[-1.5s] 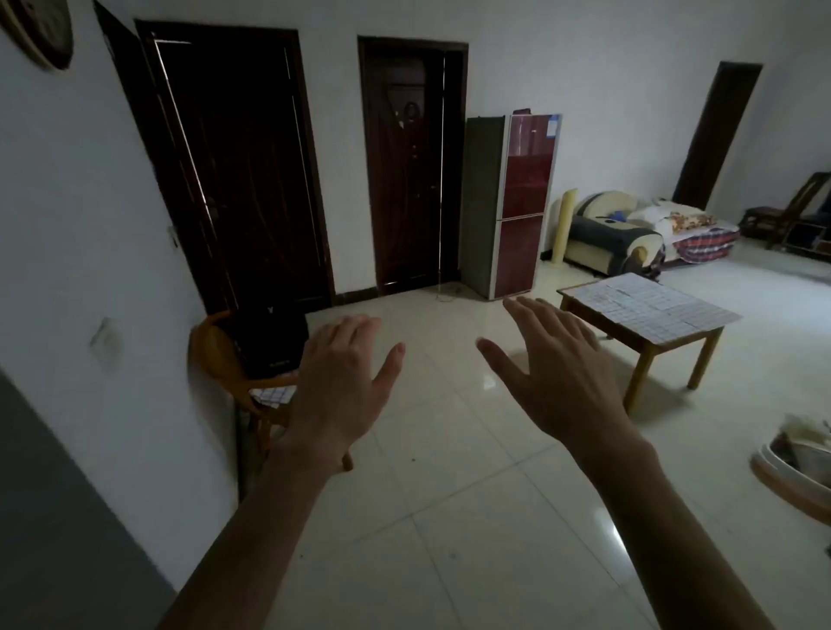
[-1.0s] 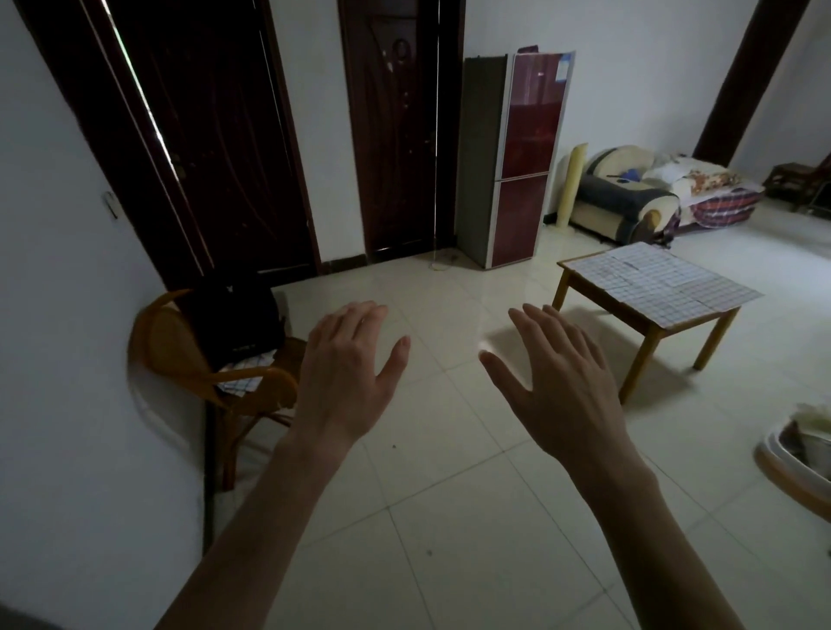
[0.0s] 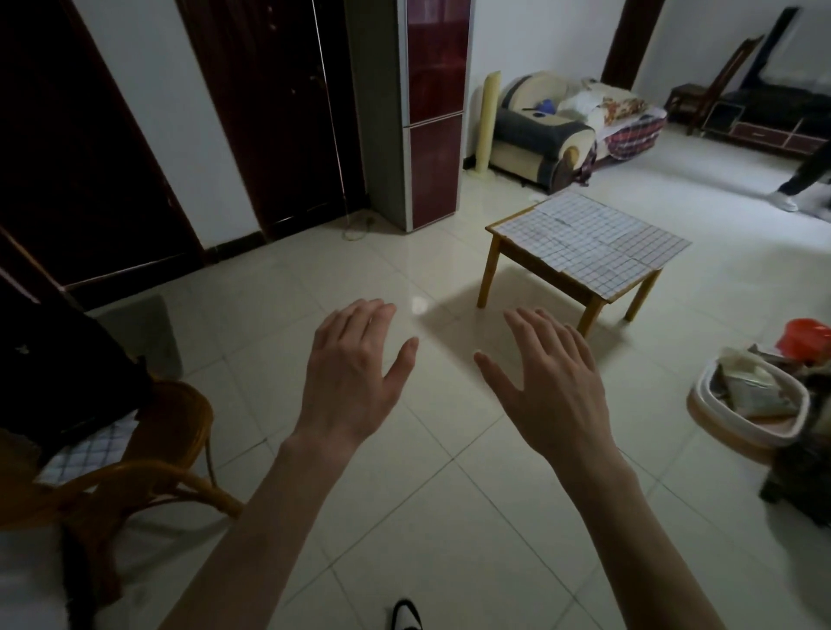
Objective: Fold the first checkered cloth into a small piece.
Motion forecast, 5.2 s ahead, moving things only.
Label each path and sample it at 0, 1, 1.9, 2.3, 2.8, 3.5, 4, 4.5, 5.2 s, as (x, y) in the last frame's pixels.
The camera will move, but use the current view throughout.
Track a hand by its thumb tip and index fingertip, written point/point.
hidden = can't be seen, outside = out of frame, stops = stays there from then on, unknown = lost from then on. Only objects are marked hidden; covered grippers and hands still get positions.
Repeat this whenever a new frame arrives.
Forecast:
left hand: (411, 338)/(387, 309) (499, 205)/(487, 196) (524, 155)/(516, 153) (519, 142)/(514, 142) (533, 149)/(531, 146) (547, 167)/(546, 163) (547, 199)/(547, 197) (542, 228)/(544, 228) (534, 239)/(536, 230)
right hand: (479, 353)/(512, 314) (534, 217)/(556, 205) (546, 165)/(565, 161) (539, 148)/(556, 147) (554, 149)/(572, 148) (562, 168)/(577, 171) (554, 202)/(567, 206) (554, 235)/(562, 237) (553, 241)/(561, 242)

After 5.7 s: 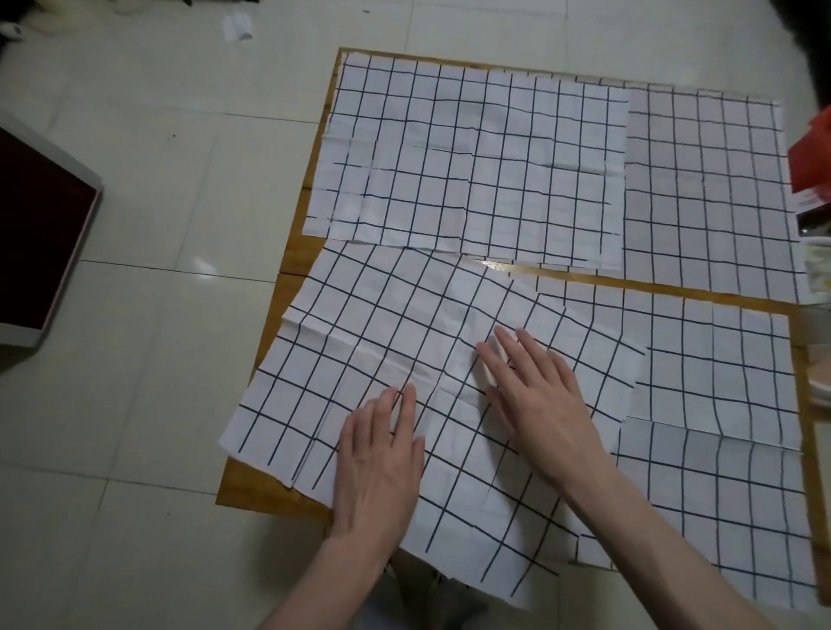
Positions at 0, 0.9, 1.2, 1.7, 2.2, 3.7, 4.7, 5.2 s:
white checkered cloth: (439, 396) (429, 365) (434, 293) (431, 289) (413, 331) (453, 347) stops
left hand: (416, 437)/(401, 390) (329, 390)/(339, 368) (278, 254)/(294, 219) (286, 326)/(298, 305) (283, 407)/(298, 372) (356, 439)/(355, 397) (397, 467)/(377, 402) (382, 461)/(350, 397)
right hand: (494, 384)/(485, 345) (469, 308)/(466, 306) (542, 188)/(545, 185) (569, 324)/(565, 311) (545, 377)/(538, 358) (579, 446)/(577, 408) (514, 472)/(542, 418) (547, 470)/(582, 419)

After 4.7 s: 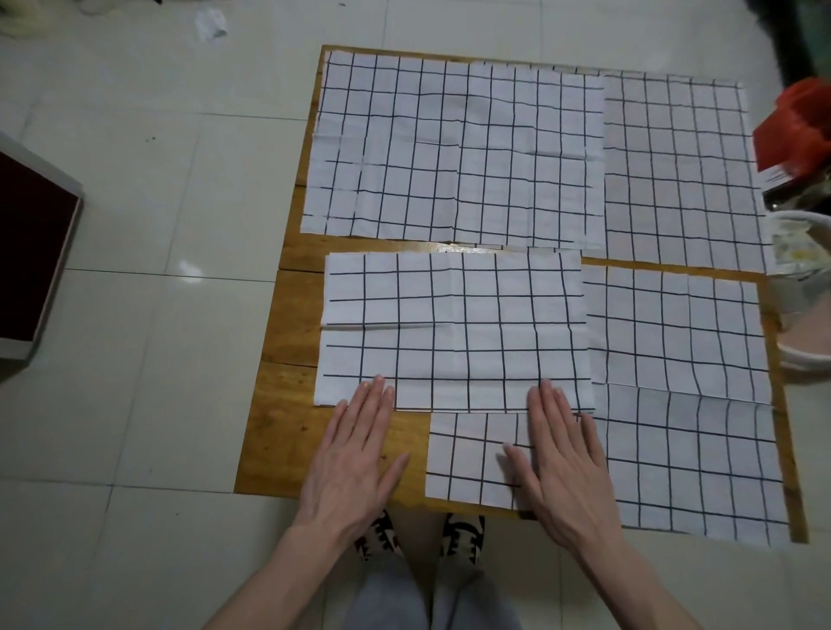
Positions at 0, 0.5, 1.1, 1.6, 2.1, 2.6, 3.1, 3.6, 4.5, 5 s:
white checkered cloth: (453, 331) (453, 330) (452, 330) (452, 331) (449, 329) (396, 314) (379, 330) (376, 327) (372, 333) (365, 329)
left hand: (405, 445)/(382, 387) (391, 441)/(356, 383) (441, 433)/(437, 380) (444, 434)/(436, 383) (445, 432)/(437, 383) (378, 413)/(352, 368) (348, 423)/(307, 370) (336, 430)/(329, 388) (408, 438)/(401, 389) (358, 437)/(335, 385)
right hand: (515, 442)/(537, 391) (544, 437)/(574, 389) (557, 393)/(598, 384) (561, 382)/(573, 390) (559, 359)/(542, 388) (400, 363)/(407, 323) (346, 381)/(345, 353) (384, 356)/(372, 334) (430, 314)/(436, 273) (446, 367)/(443, 335)

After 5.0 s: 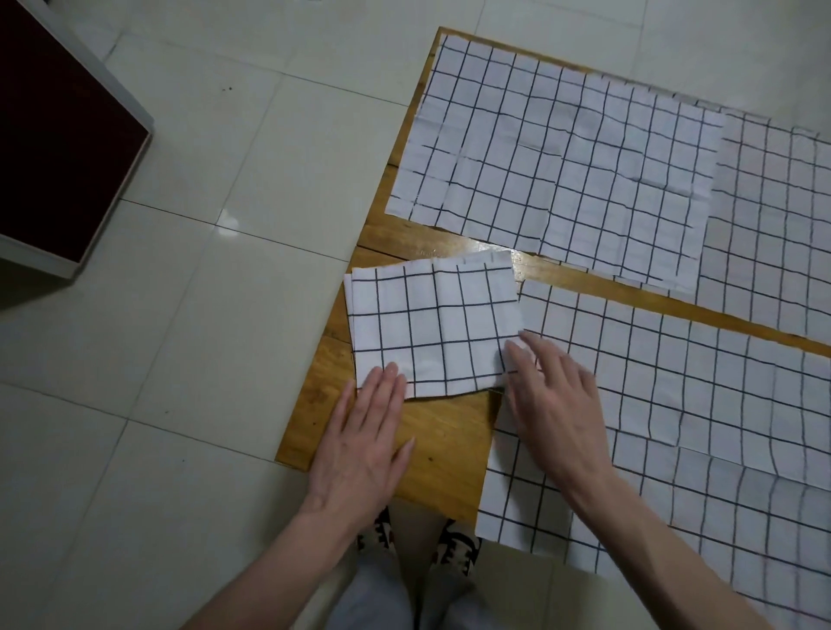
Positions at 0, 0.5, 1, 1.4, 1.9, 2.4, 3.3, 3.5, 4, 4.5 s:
white checkered cloth: (435, 325) (434, 329) (433, 329) (433, 331) (433, 330) (434, 324) (467, 336) (473, 339) (434, 329) (424, 339)
left hand: (408, 432)/(393, 375) (427, 448)/(411, 389) (413, 451)/(389, 389) (399, 453)/(373, 392) (400, 441)/(378, 385) (441, 404)/(425, 355) (438, 402)/(415, 358) (431, 402)/(405, 360) (425, 419)/(397, 354) (408, 411)/(403, 365)
right hand: (511, 382)/(515, 348) (439, 446)/(445, 383) (470, 434)/(487, 370) (472, 432)/(492, 370) (479, 424)/(504, 364) (509, 371)/(534, 339) (544, 355)/(551, 357) (540, 356)/(535, 348) (436, 374)/(440, 340) (456, 361)/(457, 330)

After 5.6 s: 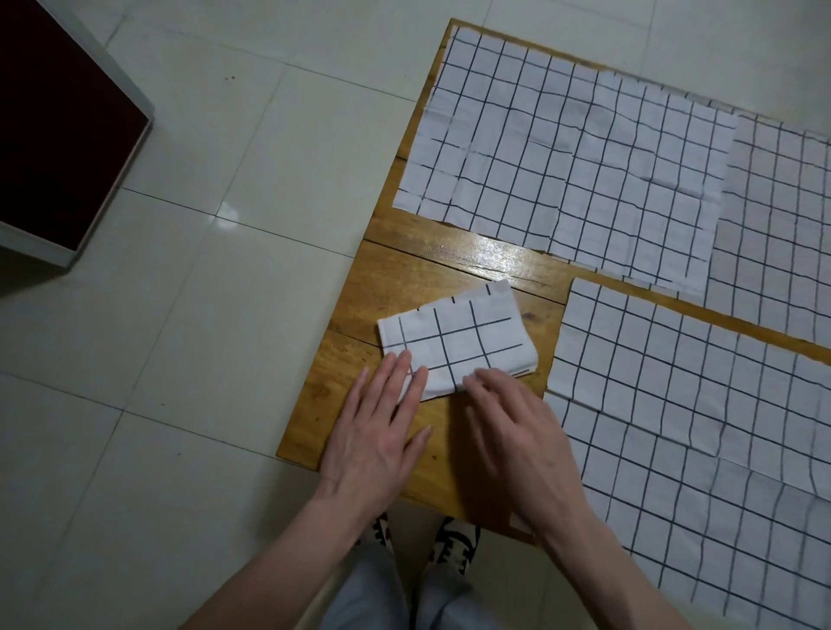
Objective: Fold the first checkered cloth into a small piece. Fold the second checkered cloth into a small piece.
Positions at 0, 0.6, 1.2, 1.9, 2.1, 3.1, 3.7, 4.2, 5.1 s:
white checkered cloth: (457, 342) (456, 344) (454, 345) (432, 314) (429, 309) (426, 311) (415, 310) stops
left hand: (427, 419)/(415, 365) (428, 446)/(411, 387) (420, 438)/(403, 384) (402, 363)/(382, 318) (396, 359)/(380, 312) (394, 358)/(380, 314) (429, 341)/(405, 275) (509, 351)/(425, 216) unknown
right hand: (475, 411)/(471, 377) (456, 444)/(465, 381) (500, 407)/(515, 357) (429, 406)/(445, 354) (426, 401)/(442, 347) (427, 403)/(452, 354) (560, 361)/(601, 291) outside unknown

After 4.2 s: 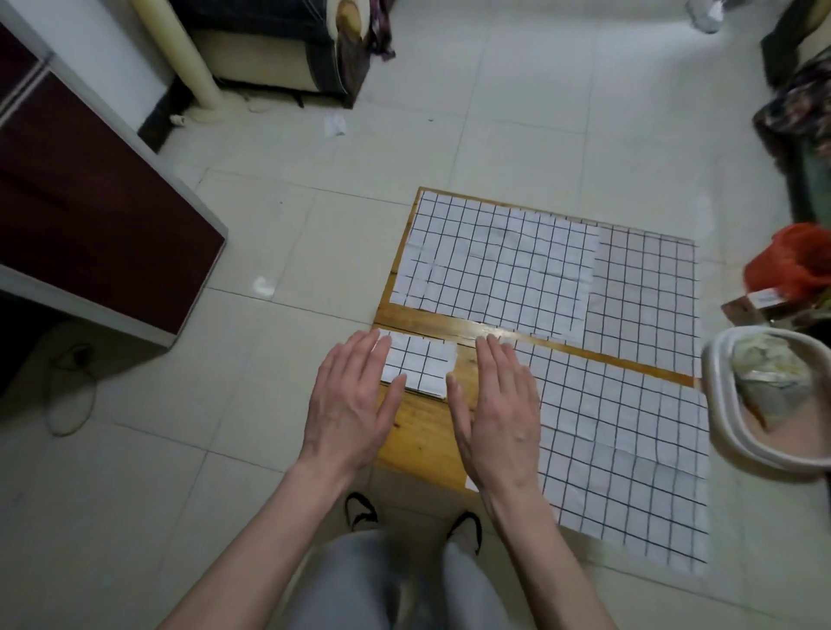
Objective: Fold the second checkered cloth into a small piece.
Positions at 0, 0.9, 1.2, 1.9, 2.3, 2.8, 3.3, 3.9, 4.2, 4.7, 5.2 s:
white checkered cloth: (497, 265) (497, 265) (497, 265) (497, 265) (497, 265) (497, 265) (488, 261) (484, 263) (493, 254) (552, 239) (493, 280)
left hand: (397, 373)/(381, 339) (257, 207)/(272, 186) (285, 178)/(301, 157) (421, 158)/(439, 153) (462, 158)/(482, 158) (482, 198)/(499, 204) (494, 238)/(509, 243) (490, 236)/(493, 239) (505, 217)/(507, 213) (542, 189)/(545, 183) (463, 219)/(476, 232)
right hand: (457, 374)/(486, 340) (325, 234)/(379, 221) (341, 213)/(392, 208) (431, 197)/(469, 222) (468, 195)/(502, 228) (469, 226)/(493, 250) (477, 274)/(497, 283) (481, 282)/(481, 281) (502, 271)/(505, 277) (533, 265)/(546, 265) (435, 303)/(454, 299)

